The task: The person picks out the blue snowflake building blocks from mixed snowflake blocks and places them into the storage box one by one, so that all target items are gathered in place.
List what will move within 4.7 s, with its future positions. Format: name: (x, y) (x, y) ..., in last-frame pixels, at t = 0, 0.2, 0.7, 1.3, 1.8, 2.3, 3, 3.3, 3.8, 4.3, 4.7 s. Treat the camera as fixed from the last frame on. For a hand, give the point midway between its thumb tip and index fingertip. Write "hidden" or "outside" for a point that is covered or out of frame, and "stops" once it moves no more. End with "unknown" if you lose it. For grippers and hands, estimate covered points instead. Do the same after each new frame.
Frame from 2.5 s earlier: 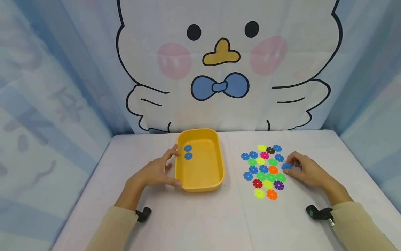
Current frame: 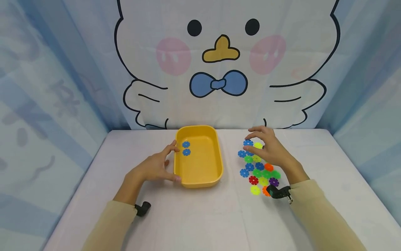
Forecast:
blue snowflake block: (248, 144) (243, 143) (233, 142) (218, 139) (205, 139) (198, 142) (190, 138) (186, 143) (185, 149) (185, 155) (185, 158)
right hand: (246, 145) (241, 145) (230, 144) (216, 141) (203, 141) (196, 143) (188, 141) (185, 144) (184, 152) (183, 158) (183, 159)

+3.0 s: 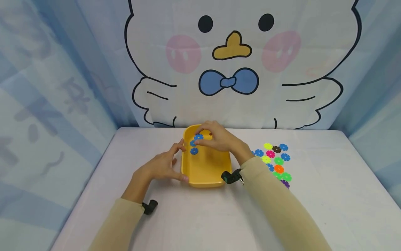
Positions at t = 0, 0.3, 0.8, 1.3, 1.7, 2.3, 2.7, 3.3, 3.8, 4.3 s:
blue snowflake block: (199, 137) (195, 142) (193, 148) (193, 154) (193, 157) stops
right hand: (197, 140) (193, 143) (192, 151) (191, 157) (191, 158) (192, 153) (199, 151) (216, 149) (236, 149) (254, 150)

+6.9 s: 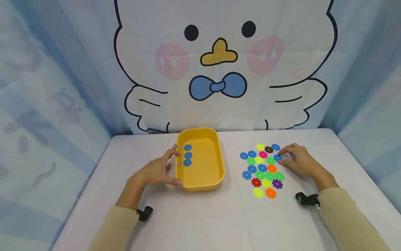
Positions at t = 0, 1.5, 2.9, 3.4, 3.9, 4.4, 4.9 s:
blue snowflake block: (278, 158) (280, 157) (252, 144) (241, 144) (228, 141) (217, 142) (204, 145)
right hand: (278, 158) (277, 158) (249, 146) (239, 146) (226, 144) (216, 144) (203, 148)

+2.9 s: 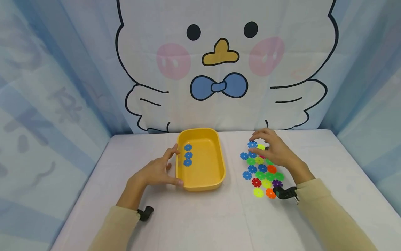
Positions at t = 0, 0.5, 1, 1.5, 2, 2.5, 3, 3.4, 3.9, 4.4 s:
blue snowflake block: (253, 144) (242, 145) (228, 141) (218, 142) (205, 145) (196, 153) (190, 159) (187, 165) (187, 169) (187, 171)
right hand: (250, 147) (239, 146) (227, 144) (216, 144) (204, 148) (194, 154) (189, 161) (187, 167) (186, 171) (185, 172)

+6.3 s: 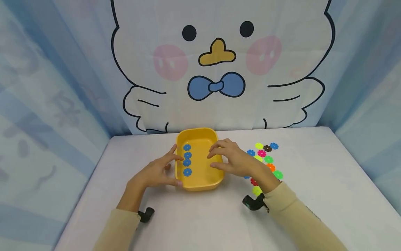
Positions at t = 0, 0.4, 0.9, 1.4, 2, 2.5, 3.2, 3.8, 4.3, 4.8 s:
blue snowflake block: (274, 146) (274, 146) (274, 146) (274, 146) (274, 146) (274, 146) (274, 146) (275, 149) (278, 151) (280, 154)
right hand: (211, 164) (222, 158) (245, 152) (256, 150) (265, 149) (269, 147) (271, 147) (273, 149) (277, 150) (277, 154)

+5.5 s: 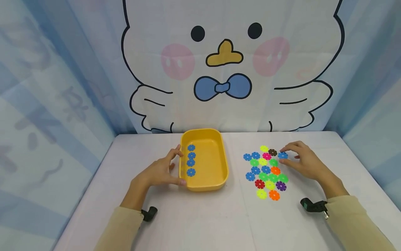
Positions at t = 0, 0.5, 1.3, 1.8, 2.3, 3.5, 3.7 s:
blue snowflake block: (283, 155) (274, 153) (261, 150) (249, 148) (236, 149) (206, 159) (202, 161)
right hand: (279, 156) (271, 154) (259, 152) (247, 151) (234, 152) (205, 160) (201, 162)

